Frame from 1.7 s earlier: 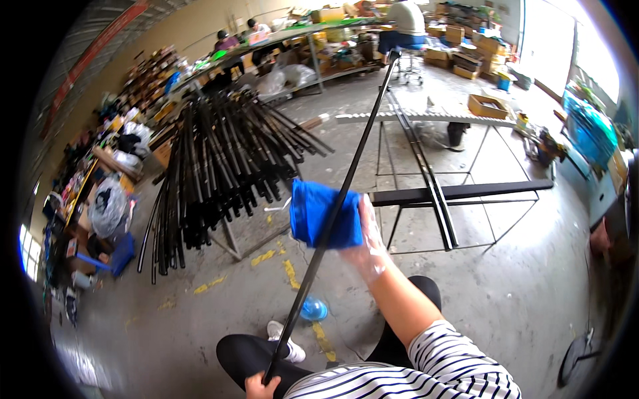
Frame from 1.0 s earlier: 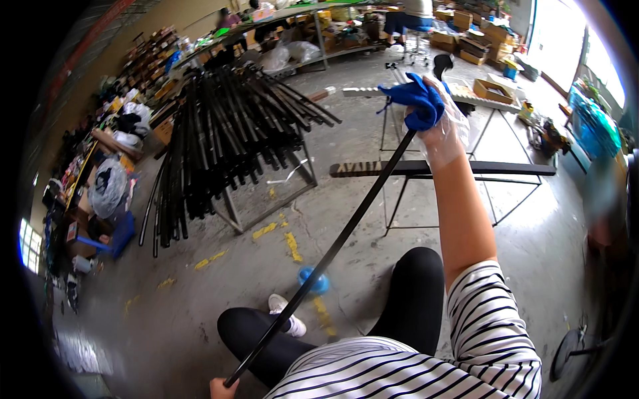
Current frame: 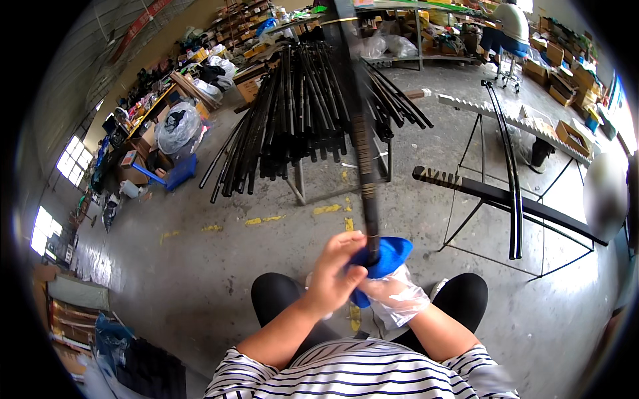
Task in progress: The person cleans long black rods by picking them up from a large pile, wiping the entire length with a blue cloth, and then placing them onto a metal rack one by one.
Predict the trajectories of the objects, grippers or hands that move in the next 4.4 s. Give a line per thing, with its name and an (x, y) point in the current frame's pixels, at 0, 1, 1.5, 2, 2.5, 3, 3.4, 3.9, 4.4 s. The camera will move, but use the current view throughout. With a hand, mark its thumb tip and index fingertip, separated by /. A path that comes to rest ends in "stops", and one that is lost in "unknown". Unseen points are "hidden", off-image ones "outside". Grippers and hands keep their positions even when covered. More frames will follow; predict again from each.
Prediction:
blue cloth: (381, 259) (385, 242) (381, 239) (388, 241) (389, 240) (398, 241) (497, 136) (523, 125) (364, 256)
long black rod: (359, 130) (473, 135) (496, 169) (499, 162) stops
long black rod: hidden hidden hidden hidden (368, 87) (378, 115) (440, 188) (429, 218) (420, 112)
left hand: (364, 266)/(364, 242) (483, 206)/(476, 217) (504, 213)/(492, 230) (393, 118)/(377, 109) (378, 107)/(378, 115) (310, 274)/(298, 289) (275, 335)/(267, 338) (269, 332)/(261, 337) (338, 294)/(358, 277)
right hand: (354, 278)/(353, 264) (371, 264)/(370, 252) (376, 254)/(377, 256) (374, 242)/(379, 252) (376, 241)/(379, 248) (417, 224)/(400, 226) (536, 137)/(504, 110) (541, 103)/(534, 103) (351, 253)/(353, 255)

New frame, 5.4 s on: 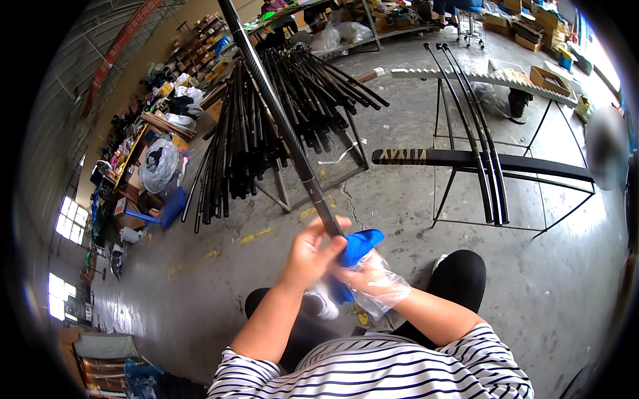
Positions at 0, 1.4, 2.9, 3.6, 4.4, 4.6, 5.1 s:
blue cloth: (356, 251) (361, 221) (362, 229) (449, 70) (303, 201) (310, 268) (320, 280)
long black rod: (283, 125) (459, 123) stops
long black rod: hidden hidden (291, 90) (392, 194) (348, 123) (330, 106) (283, 150)
left hand: (344, 239)/(348, 228) (461, 177)/(448, 184) (309, 152)/(310, 163) (264, 359)/(260, 365) (298, 316)/(309, 297) (293, 294)/(321, 268) (285, 260)/(294, 253)
right hand: (334, 267)/(335, 259) (353, 244)/(355, 238) (361, 220)/(359, 222) (507, 71)/(451, 39) (288, 194)/(291, 192) (289, 255)/(294, 250) (297, 288)/(299, 272)

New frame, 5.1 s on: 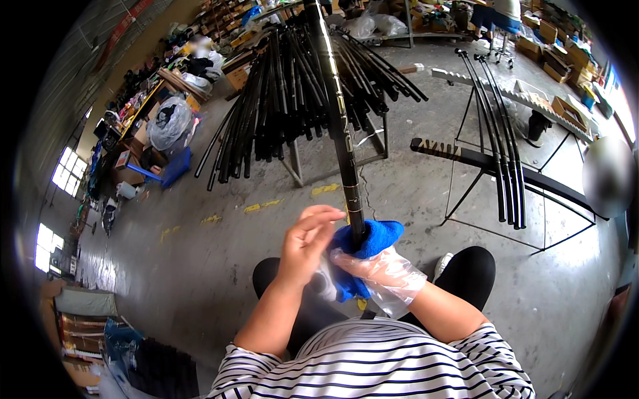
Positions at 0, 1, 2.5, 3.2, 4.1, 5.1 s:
blue cloth: (361, 249) (393, 213) (386, 222) (384, 167) (464, 88) (387, 218)
long black rod: (337, 115) (454, 111) (473, 127) stops
long black rod: hidden hidden hidden (362, 112) (413, 163) (357, 60)
left hand: (331, 224)/(338, 219) (461, 177)/(451, 193) (335, 81)/(330, 89) (311, 286)/(304, 295) (287, 324)/(272, 327) (396, 182)/(395, 181)
right hand: (338, 256)/(339, 240) (384, 223)/(388, 222) (375, 221)/(378, 225) (412, 159)/(384, 155) (469, 61)/(465, 65) (367, 232)/(367, 220)

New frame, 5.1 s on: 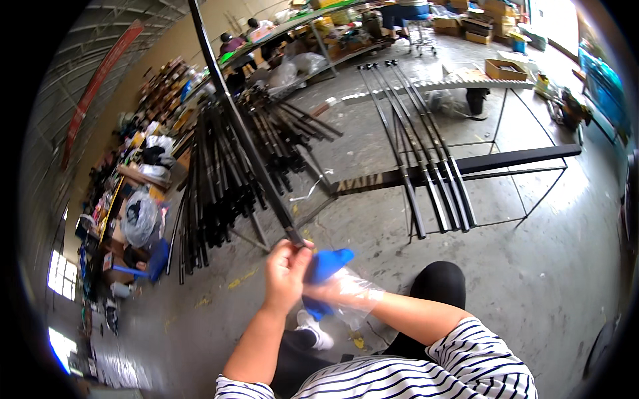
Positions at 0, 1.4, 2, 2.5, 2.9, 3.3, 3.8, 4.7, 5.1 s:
blue cloth: (323, 273) (332, 272) (326, 275) (328, 272) (331, 263) (341, 115) (265, 197) (318, 296) (345, 284)
long black rod: (245, 140) (387, 149) stops
long black rod: hidden hidden (227, 139) (217, 146) (248, 188) (340, 219) (310, 222) (181, 196) (234, 159)
left hand: (305, 247)/(307, 244) (249, 171)/(238, 168) (247, 163)/(245, 168) (231, 174)/(239, 186) (271, 346)/(269, 356) (258, 393)/(257, 397) (287, 378)/(283, 383) (293, 291)/(293, 285) (318, 244)/(318, 253)
right hand: (306, 293)/(307, 281) (319, 284)/(326, 280) (313, 285)/(322, 284) (319, 282)/(328, 281) (335, 248)/(325, 252) (370, 83)/(342, 90) (244, 171)/(253, 176) (294, 312)/(302, 293) (327, 302)/(332, 292)

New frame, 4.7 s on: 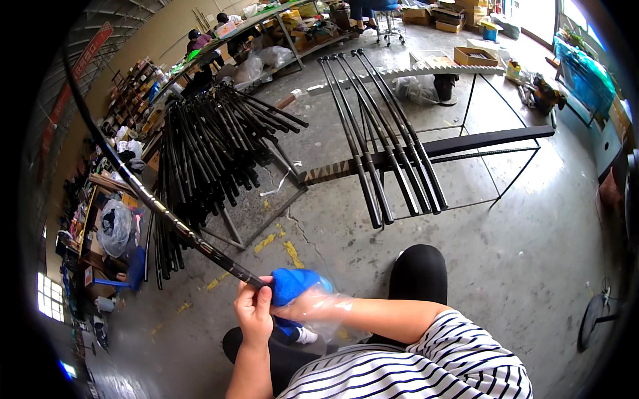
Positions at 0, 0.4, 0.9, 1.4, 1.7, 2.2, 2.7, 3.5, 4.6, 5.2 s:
blue cloth: (294, 289) (320, 275) (307, 267) (311, 269) (312, 257) (314, 266) (309, 265) (332, 275) (259, 285) (284, 304)
long black rod: (150, 199) (203, 155) (379, 126) (400, 140) (409, 136) (398, 120) stops
long black rod: hidden hidden hidden hidden hidden hidden (176, 150) (261, 190) (259, 175) (206, 179)
left hand: (267, 286)/(267, 280) (288, 236)/(288, 245) (415, 179)/(407, 194) (433, 180)/(425, 197) (426, 182)/(410, 188) (215, 175)/(204, 178) (193, 172)/(196, 185) (275, 341)/(280, 342) (290, 363)/(289, 367) (280, 339)/(282, 345)
right hand: (271, 307)/(276, 287) (303, 294)/(308, 284) (304, 282)/(295, 279) (307, 296)/(304, 292) (305, 281)/(302, 277) (298, 283)/(307, 275) (293, 282)/(304, 274) (320, 269)/(323, 267) (268, 259)/(251, 266) (287, 282)/(278, 288)

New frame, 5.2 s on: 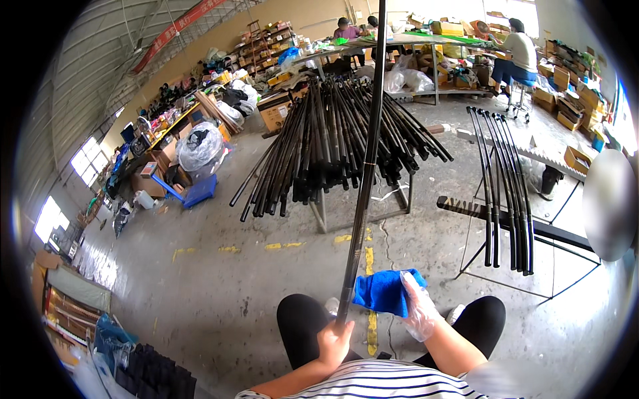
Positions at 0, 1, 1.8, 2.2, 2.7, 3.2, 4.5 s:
blue cloth: (385, 292) (385, 292) (413, 220) (490, 114) (501, 125) (403, 250) (449, 298)
long black rod: (370, 155) (380, 166) (408, 167) (412, 215) (438, 220) (422, 181) (468, 177)
left hand: (352, 323)/(347, 329) (353, 328)/(349, 333) (318, 351)/(313, 351) (264, 365)/(260, 364) (283, 366)/(275, 370) (387, 333)/(381, 331) (465, 277)/(469, 266)
right hand: (403, 274)/(386, 277) (397, 275)/(378, 278) (440, 198)/(415, 201) (520, 98)/(503, 97) (504, 96)/(506, 111) (384, 243)/(383, 241) (456, 299)/(434, 261)

